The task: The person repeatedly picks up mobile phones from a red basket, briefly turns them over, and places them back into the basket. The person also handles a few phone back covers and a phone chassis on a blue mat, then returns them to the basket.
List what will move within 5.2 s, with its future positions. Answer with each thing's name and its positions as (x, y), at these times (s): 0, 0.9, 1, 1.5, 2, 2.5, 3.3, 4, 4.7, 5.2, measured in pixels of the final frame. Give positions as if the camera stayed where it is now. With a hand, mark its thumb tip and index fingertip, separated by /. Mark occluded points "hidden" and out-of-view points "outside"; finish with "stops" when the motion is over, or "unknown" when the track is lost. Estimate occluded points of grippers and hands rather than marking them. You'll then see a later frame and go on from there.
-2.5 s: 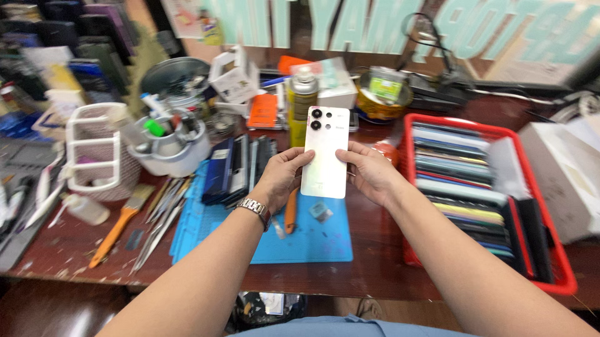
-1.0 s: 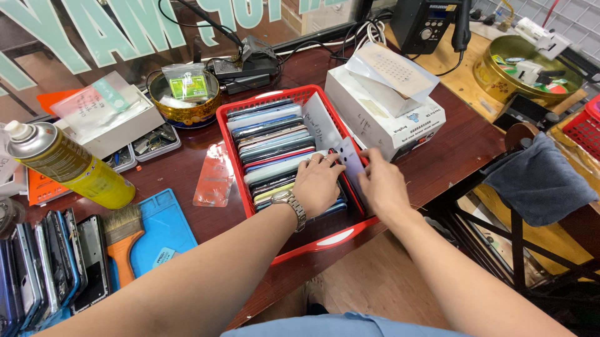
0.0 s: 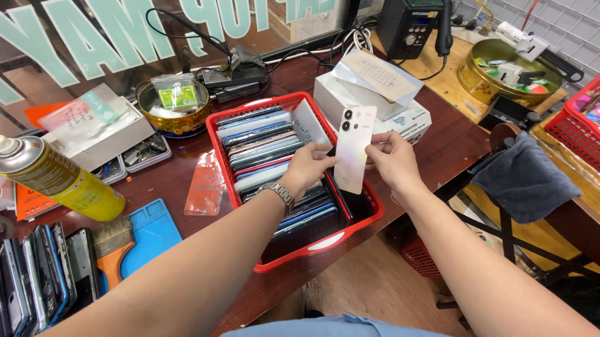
pearly white phone back cover: (353, 150) (355, 144) (349, 161) hidden hidden hidden hidden hidden hidden hidden
blue Oppo phone with white label: outside outside outside outside outside outside outside outside (113, 230) (209, 179)
black Oppo phone: hidden hidden hidden hidden hidden hidden hidden hidden (65, 253) (139, 223)
left hand: (335, 161)/(330, 150) (330, 161)/(333, 158) (324, 178)/(333, 172) (326, 183)/(334, 163) (225, 180)/(228, 173) (33, 272)/(10, 261) outside/(7, 324) outside (20, 236)/(86, 218) (88, 212)/(139, 201)
right hand: (367, 148)/(369, 142) (370, 149)/(375, 146) (362, 166)/(366, 163) (347, 179)/(346, 174) (237, 176)/(241, 170) (99, 240)/(100, 240) outside/(5, 291) (9, 275)/(8, 263) (122, 231)/(127, 221) (213, 187)/(204, 186)

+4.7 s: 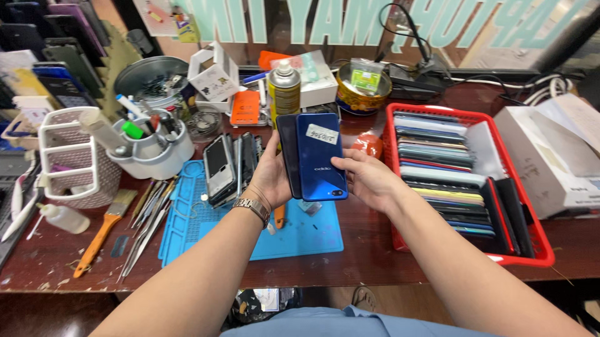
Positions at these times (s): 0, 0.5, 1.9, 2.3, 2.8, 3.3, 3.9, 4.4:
blue Oppo phone with white label: (322, 156) (415, 151) (519, 161) (494, 166) (460, 224) (498, 168) (454, 218) (438, 223)
black Oppo phone: (289, 156) (342, 160) hidden hidden hidden hidden hidden hidden
left hand: (275, 131)/(310, 139) (317, 135)/(350, 144) (480, 148)/(474, 151) (424, 141)/(425, 140) (423, 170)/(427, 172) (434, 219)/(431, 218) (435, 249)/(421, 243) (438, 231)/(431, 196)
right hand: (334, 160)/(330, 155) (417, 158)/(407, 154) (525, 166)/(517, 164) (511, 181)/(501, 161) (479, 229)/(464, 207) (509, 187)/(508, 173) (473, 227)/(463, 208) (438, 233)/(449, 196)

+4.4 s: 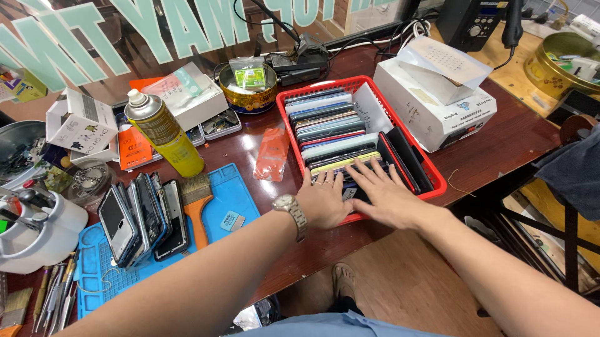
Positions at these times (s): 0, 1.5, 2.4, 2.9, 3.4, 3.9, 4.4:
blue Oppo phone with white label: (351, 194) (373, 189) (375, 150) (412, 97) (409, 85) (404, 82) (402, 67)
left hand: (352, 201)/(338, 170) (332, 196)/(330, 186) (334, 140)/(334, 145) (367, 112)/(375, 90) (369, 92)/(369, 85) (368, 95)/(372, 86) (360, 95)/(367, 97)
right hand: (352, 204)/(350, 165) (384, 182)/(379, 176) (393, 148)/(387, 145) (420, 84)/(424, 82) (416, 72)/(417, 73) (409, 70)/(411, 70) (408, 60)/(414, 58)

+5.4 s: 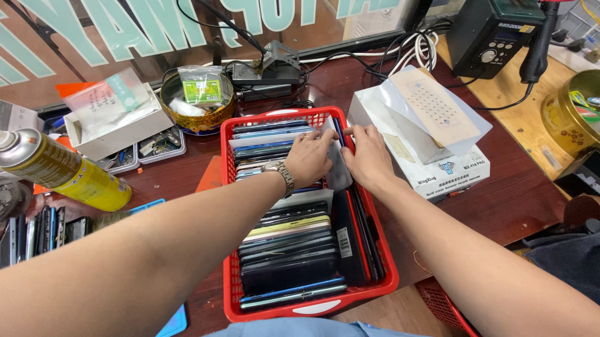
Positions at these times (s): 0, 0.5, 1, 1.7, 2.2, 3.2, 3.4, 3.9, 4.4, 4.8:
dark phone chassis with silver inner plate: outside outside outside (8, 270) outside (110, 238) (137, 242) (203, 247) (344, 130) (330, 136)
left hand: (326, 158)/(334, 138) (258, 159)/(261, 158) (84, 230)/(94, 224) (14, 278)/outside outside (31, 246)/(98, 233) (100, 230)/(149, 235) (179, 202)/(204, 238) (302, 146)/(304, 139) (310, 148)/(309, 121)
right hand: (343, 151)/(347, 134) (267, 158)/(269, 147) (117, 229)/(123, 217) (24, 278)/(34, 265) outside (87, 254)/(114, 224) (114, 255)/(138, 229) (228, 247)/(225, 229) (340, 145)/(362, 139) (331, 165)/(346, 152)

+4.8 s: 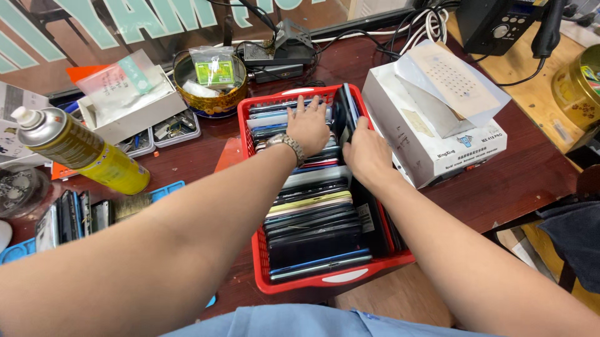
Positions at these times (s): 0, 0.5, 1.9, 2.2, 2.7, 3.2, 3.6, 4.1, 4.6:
light blue phone back cover: hidden hidden hidden hidden (31, 257) outside (33, 248) (133, 232) (194, 180)
silvery back cover in plastic wrap: (47, 227) (47, 227) (47, 227) (62, 243) (52, 255) (48, 280) (70, 285) (162, 272) (196, 200)
left hand: (324, 131)/(322, 102) (325, 134)/(321, 105) (89, 217)/(88, 207) (68, 257)/(36, 263) (34, 263)/(38, 259) outside/(10, 258) outside/(39, 255) (100, 226)/(130, 227) (152, 191)/(177, 184)
right hand: (348, 146)/(363, 133) (342, 139)/(347, 119) (142, 205)/(150, 202) (80, 256)/(85, 248) (73, 247)/(80, 233) outside (50, 198)/(47, 183) (135, 183)/(131, 174) (206, 160)/(206, 149)

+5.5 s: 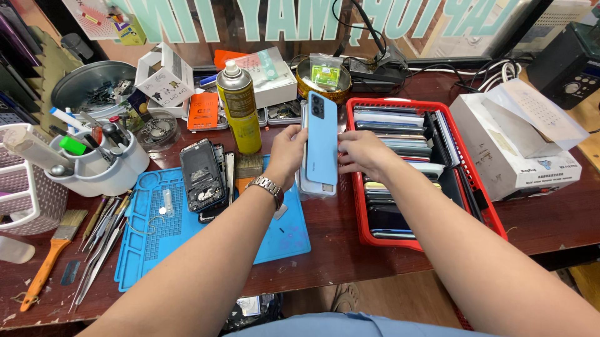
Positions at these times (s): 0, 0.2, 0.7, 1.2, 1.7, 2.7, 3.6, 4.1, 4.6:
light blue phone back cover: (322, 139) (319, 149) (355, 141) (368, 152) (401, 138) (354, 153) (534, 171) (528, 161) (531, 153)
silvery back cover in plastic wrap: (315, 173) (318, 168) (310, 155) (325, 161) (314, 147) (352, 156) (538, 179) (533, 169) (536, 162)
left hand: (308, 130)/(313, 132) (323, 143)/(317, 130) (311, 142)/(314, 135) (325, 144)/(332, 143) (307, 133)/(312, 133) (348, 128)/(346, 129) (466, 200)/(479, 195) (464, 209)/(473, 195) (458, 208)/(465, 194)
right hand: (330, 143)/(328, 137) (317, 137)/(323, 140) (356, 134)/(344, 140) (371, 145)/(357, 148) (412, 131)/(400, 122) (362, 149)/(366, 136) (529, 186)/(549, 171) (533, 176)/(535, 156) (542, 179)/(542, 149)

